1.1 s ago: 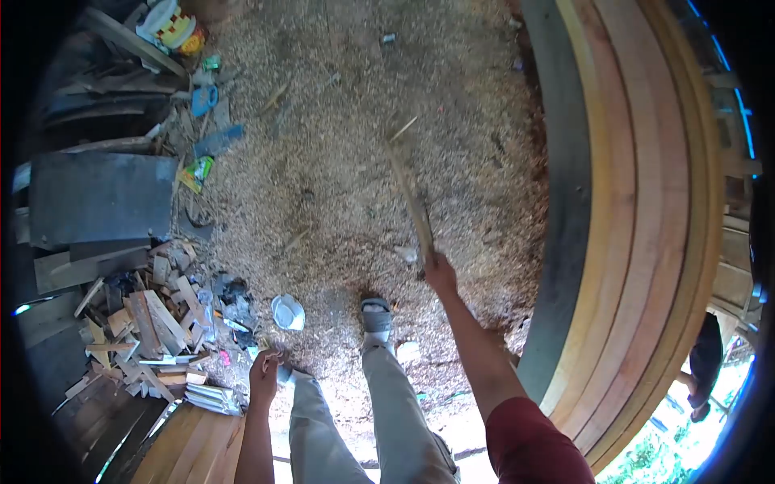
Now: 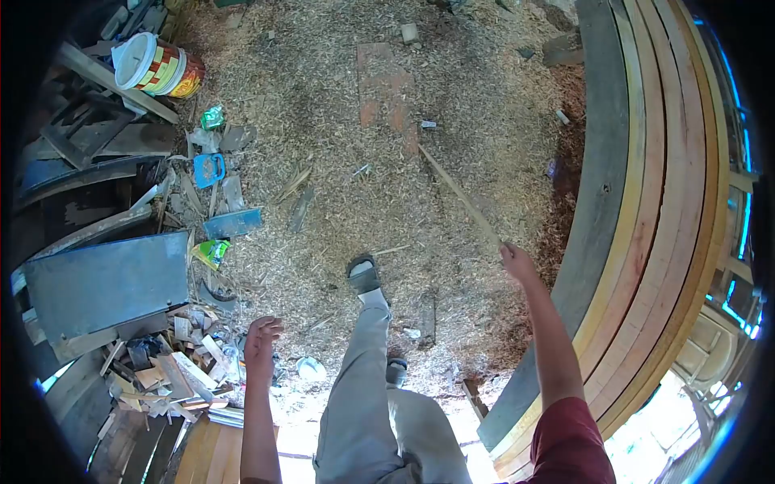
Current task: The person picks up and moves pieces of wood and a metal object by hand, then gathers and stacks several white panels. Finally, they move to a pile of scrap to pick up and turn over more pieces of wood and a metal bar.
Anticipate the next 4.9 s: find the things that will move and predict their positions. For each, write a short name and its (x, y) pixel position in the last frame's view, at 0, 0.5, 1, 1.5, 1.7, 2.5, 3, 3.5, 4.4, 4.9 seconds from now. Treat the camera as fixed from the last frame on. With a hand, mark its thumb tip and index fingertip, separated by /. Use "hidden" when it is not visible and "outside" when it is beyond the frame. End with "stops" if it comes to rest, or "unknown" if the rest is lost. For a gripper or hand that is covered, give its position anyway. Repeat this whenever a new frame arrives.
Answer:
thin light wooden stick: (463, 201) (373, 210) (476, 118) (471, 113) stops
long dark weathered plank: (304, 203) (304, 203) (304, 203) (304, 203) (304, 203) (316, 179) (318, 179) (325, 148) (294, 120) (293, 102)
reddish-brown wooden board: (387, 92) (387, 92) (387, 92) (387, 92) (387, 92) (386, 107) (384, 111) (399, 93) (457, 87) (453, 77)
left hand: (271, 330)/(276, 323) (284, 340)/(285, 335) (289, 297)/(289, 294) (307, 212)/(298, 202) (309, 209)/(295, 201) (321, 214)/(301, 206) (321, 213)/(307, 213) (306, 209)/(291, 204) (227, 154)/(245, 153) (236, 118)/(238, 128)
right hand: (503, 247)/(503, 245) (456, 234)/(455, 230) (484, 171)/(491, 165) (413, 159)/(420, 159) (408, 158)/(418, 158) (405, 158)/(415, 158) (404, 161)/(407, 159) (444, 123)/(446, 123) (497, 91)/(499, 94) (483, 84)/(484, 84)

